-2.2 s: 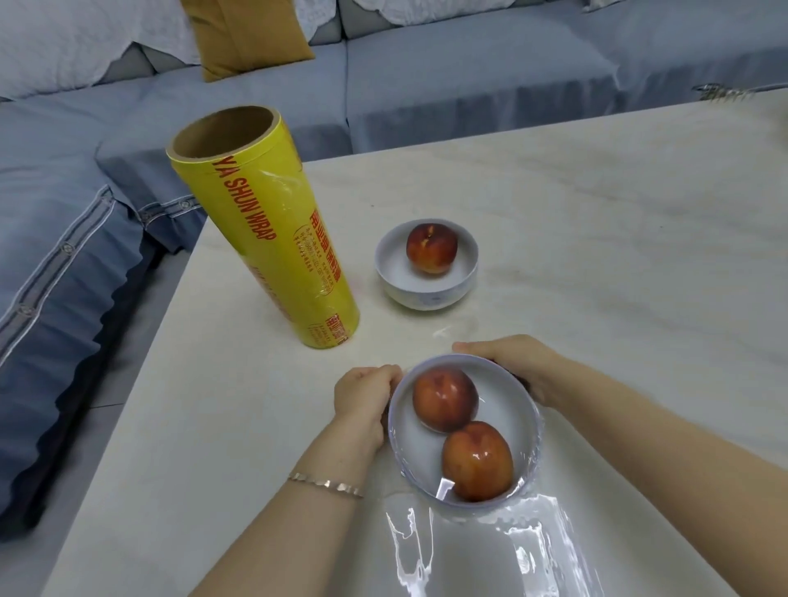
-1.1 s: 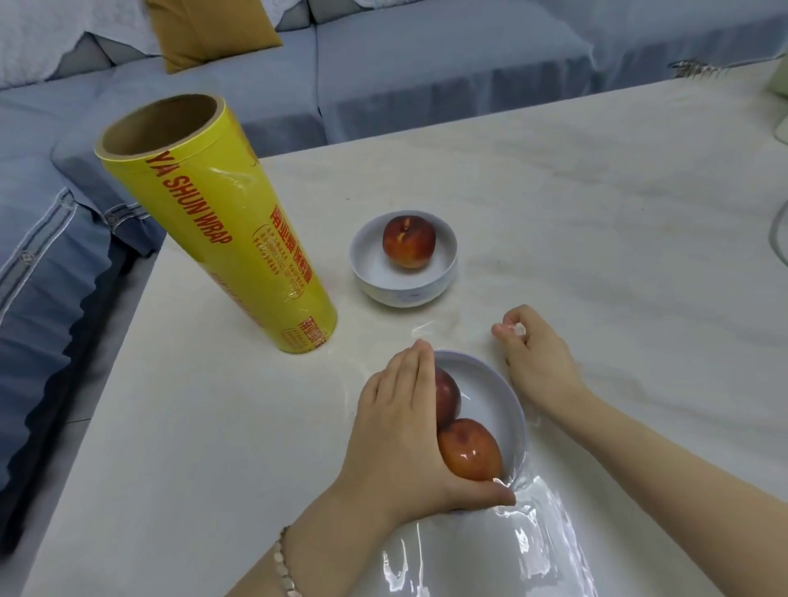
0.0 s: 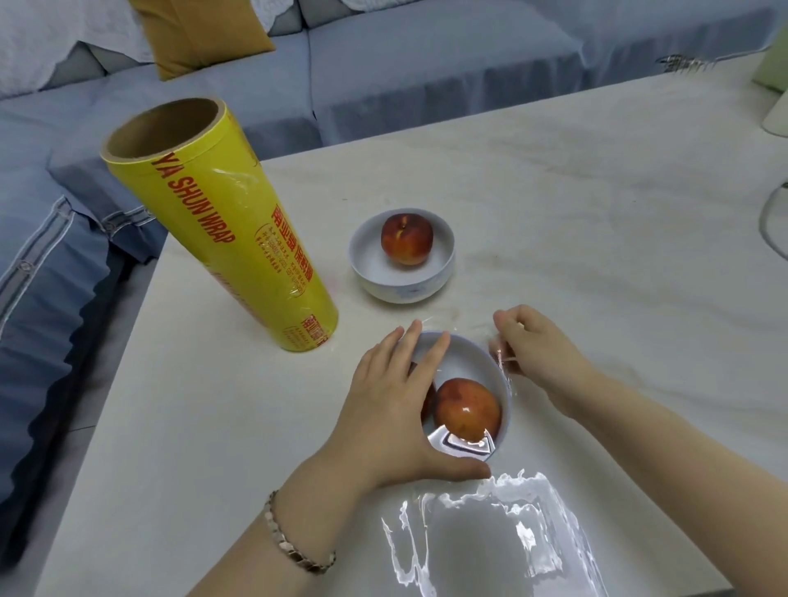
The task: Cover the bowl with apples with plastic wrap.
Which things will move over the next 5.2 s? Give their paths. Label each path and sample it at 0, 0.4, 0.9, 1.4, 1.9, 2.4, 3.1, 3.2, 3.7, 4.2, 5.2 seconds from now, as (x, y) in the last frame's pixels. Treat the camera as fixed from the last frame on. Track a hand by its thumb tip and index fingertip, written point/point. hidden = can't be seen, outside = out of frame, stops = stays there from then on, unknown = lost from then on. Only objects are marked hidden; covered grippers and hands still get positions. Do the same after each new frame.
white bowl with two apples: (443, 399) (443, 397) (444, 396) (422, 388) (425, 389) (431, 389) (422, 395) (423, 393) (428, 389) stops
clear plastic wrap sheet: (451, 396) (453, 394) (450, 394) (430, 386) (434, 385) (438, 387) (430, 394) (431, 393) (437, 389) stops
left hand: (489, 473)/(450, 322) (488, 471)/(448, 319) (493, 462)/(440, 316) (492, 439)/(396, 319) (473, 459)/(421, 306) (497, 445)/(416, 309) (456, 472)/(440, 318) (463, 466)/(435, 316) (481, 455)/(426, 320) (492, 438)/(414, 309) (485, 431)/(419, 309)
right hand: (494, 309)/(496, 331) (466, 323)/(511, 350) (490, 318)/(516, 349) (464, 331)/(472, 368) (500, 296)/(498, 320) (487, 315)/(489, 342) (481, 323)/(484, 344) (488, 317)/(493, 336) (498, 321)/(501, 339) (492, 350)/(490, 396) (508, 343)/(512, 373)

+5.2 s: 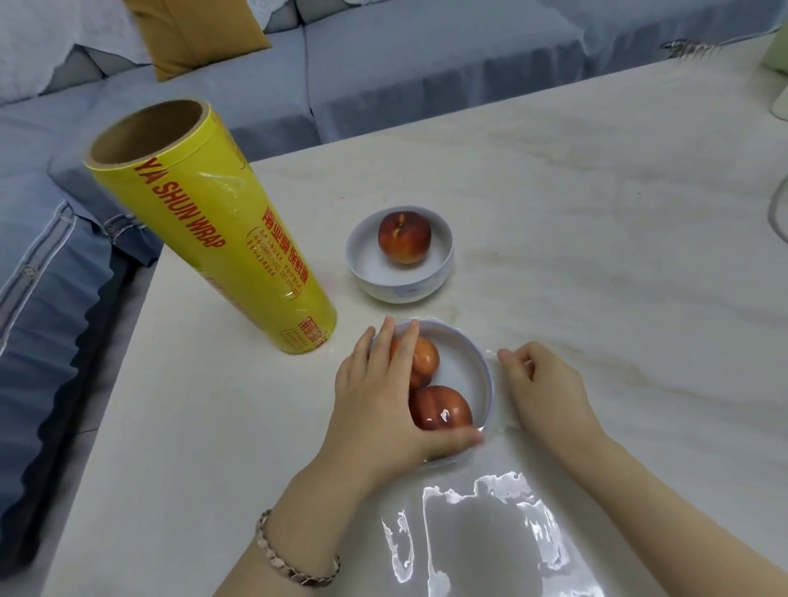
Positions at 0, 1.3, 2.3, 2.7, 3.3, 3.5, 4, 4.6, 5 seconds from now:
white bowl with two apples: (426, 389) (426, 479) (419, 471) (428, 474) (427, 474) (430, 474) (430, 472) (419, 474) (423, 471)
clear plastic wrap sheet: (435, 389) (435, 469) (427, 459) (437, 464) (436, 464) (438, 464) (438, 462) (424, 462) (431, 465)
left hand: (483, 434)/(416, 309) (424, 405)/(413, 389) (409, 391)/(402, 393) (427, 397)/(415, 391) (425, 393)/(412, 388) (427, 392)/(414, 391) (428, 386)/(416, 388) (406, 397)/(408, 400) (412, 383)/(422, 401)
right hand: (508, 342)/(512, 372) (438, 384)/(465, 421) (460, 344)/(469, 370) (437, 388)/(490, 404) (466, 381)/(452, 380) (469, 377)/(454, 372) (459, 370)/(473, 392) (415, 338)/(425, 364) (445, 394)/(450, 398)

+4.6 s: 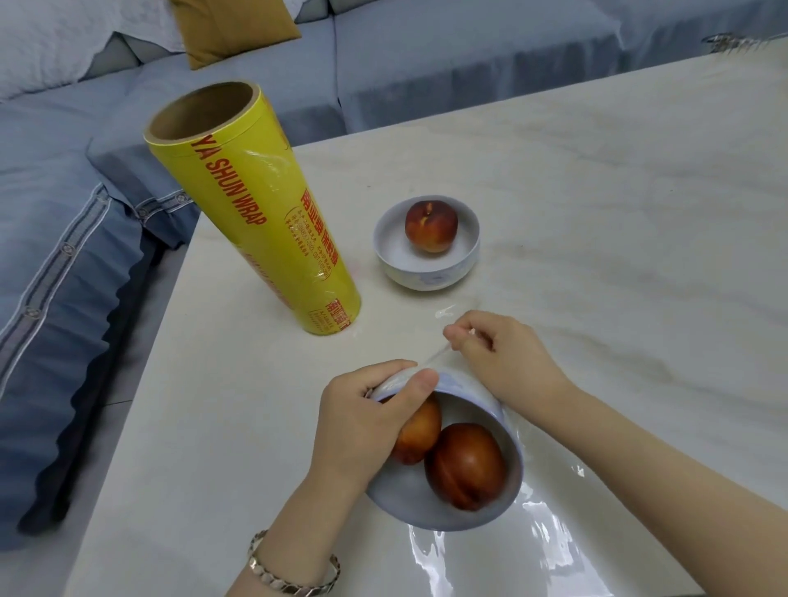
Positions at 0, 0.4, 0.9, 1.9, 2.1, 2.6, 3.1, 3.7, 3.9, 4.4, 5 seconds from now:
white bowl with two apples: (445, 449) (447, 448) (441, 443) (466, 432) (465, 435) (472, 443) (473, 443) (477, 453) (479, 454) (473, 451) (459, 441)
clear plastic wrap sheet: (448, 439) (453, 444) (443, 442) (470, 430) (469, 431) (477, 436) (477, 435) (479, 451) (480, 453) (474, 451) (460, 440)
left hand: (434, 375)/(435, 380) (438, 364)/(449, 380) (426, 355)/(439, 370) (437, 341)/(451, 358) (443, 341)/(451, 359) (445, 359)/(467, 353) (452, 359)/(485, 362) (450, 383)/(478, 366) (453, 381)/(480, 365) (447, 377)/(469, 354) (418, 358)/(452, 351)
right hand: (441, 322)/(451, 347) (467, 379)/(472, 383) (443, 375)/(419, 361) (487, 340)/(477, 361) (476, 339)/(488, 357) (491, 341)/(514, 372) (489, 334)/(498, 341) (452, 355)/(493, 375) (499, 332)/(513, 350) (467, 381)/(446, 387) (483, 375)/(457, 365)

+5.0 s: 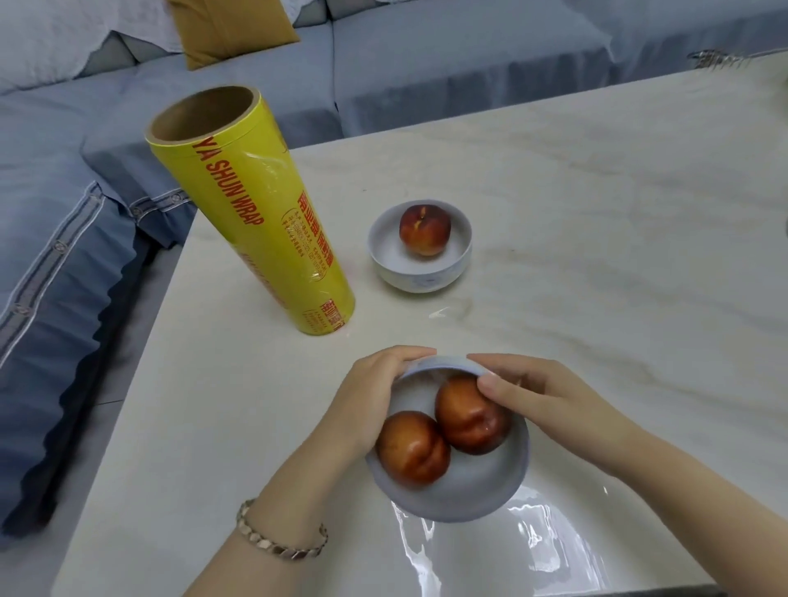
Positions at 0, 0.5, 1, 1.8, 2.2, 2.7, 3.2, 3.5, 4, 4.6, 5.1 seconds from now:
white bowl with two apples: (448, 438) (449, 444) (456, 445) (451, 442) (439, 435) (440, 438) (442, 438) (441, 438) (441, 442) (449, 417) (453, 432)
clear plastic wrap sheet: (449, 437) (451, 440) (458, 442) (453, 440) (443, 433) (445, 433) (444, 432) (444, 436) (442, 440) (450, 417) (455, 431)
left hand: (410, 358)/(443, 351) (423, 357)/(442, 374) (444, 354)/(464, 372) (431, 347)/(451, 369) (395, 345)/(430, 354) (402, 354)/(436, 364) (400, 355)/(439, 363) (398, 354)/(438, 352) (427, 350)/(444, 363) (377, 336)/(407, 375) (431, 322)/(443, 355)
right hand: (473, 374)/(448, 365) (429, 349)/(434, 358) (456, 350)/(463, 370) (478, 371)/(444, 380) (477, 361)/(476, 372) (470, 345)/(493, 364) (447, 318)/(462, 344) (431, 341)/(453, 358) (466, 333)/(452, 345) (502, 359)/(469, 377) (483, 359)/(469, 352)

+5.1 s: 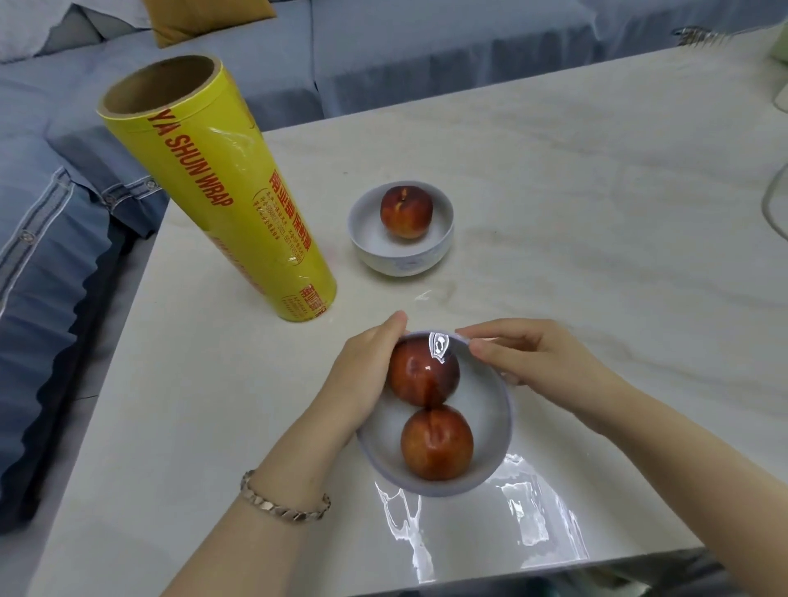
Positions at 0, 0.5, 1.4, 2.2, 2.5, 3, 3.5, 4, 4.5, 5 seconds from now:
white bowl with two apples: (435, 414) (439, 420) (442, 422) (444, 424) (426, 407) (439, 422) (436, 429) stops
left hand: (411, 304)/(425, 338) (406, 318)/(408, 358) (411, 328)/(419, 356) (415, 324)/(434, 352) (351, 325)/(386, 366) (404, 323)/(429, 344) (399, 340)/(415, 358) (399, 337)/(422, 354) (404, 338)/(423, 361) (397, 341)/(406, 373)
right hand: (464, 341)/(450, 334) (457, 307)/(469, 334) (422, 308)/(438, 324) (423, 330)/(396, 344) (471, 342)/(467, 386) (467, 360)/(459, 351) (467, 288)/(473, 311) (477, 350)/(494, 357) (462, 338)/(459, 322) (424, 324)/(438, 325)

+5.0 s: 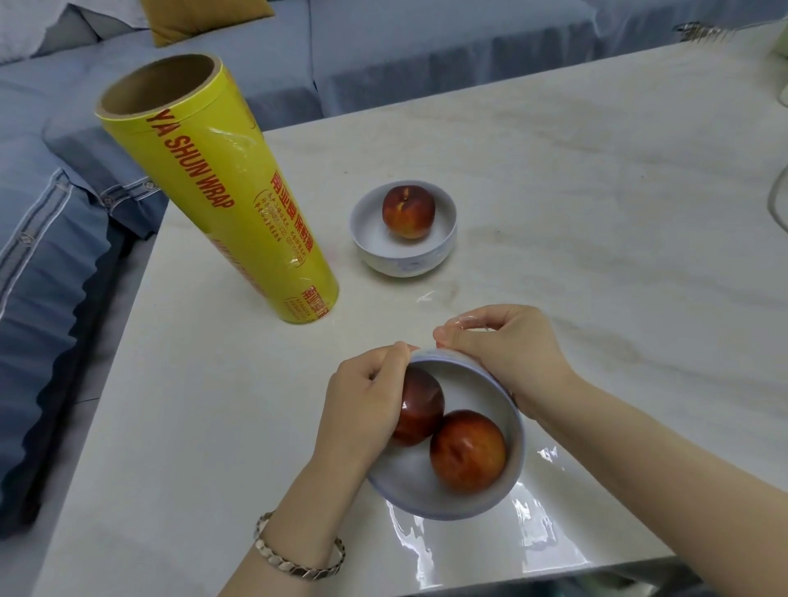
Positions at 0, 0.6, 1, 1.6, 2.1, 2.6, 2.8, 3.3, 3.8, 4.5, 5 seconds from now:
left hand: (402, 344)/(411, 375) (411, 349)/(433, 362) (407, 353)/(435, 362) (410, 345)/(429, 368) (374, 349)/(403, 338) (411, 342)/(441, 344) (408, 346)/(442, 352) (406, 348)/(446, 349) (411, 352)/(446, 356) (405, 357)/(444, 360) (410, 355)/(446, 353)
right hand: (429, 326)/(443, 327) (444, 346)/(427, 371) (512, 297)/(506, 311) (451, 374)/(434, 374) (487, 365)/(462, 346) (477, 354)/(471, 368) (478, 338)/(478, 364) (457, 327)/(500, 335) (481, 309)/(465, 329) (439, 338)/(451, 339) (466, 318)/(487, 308)

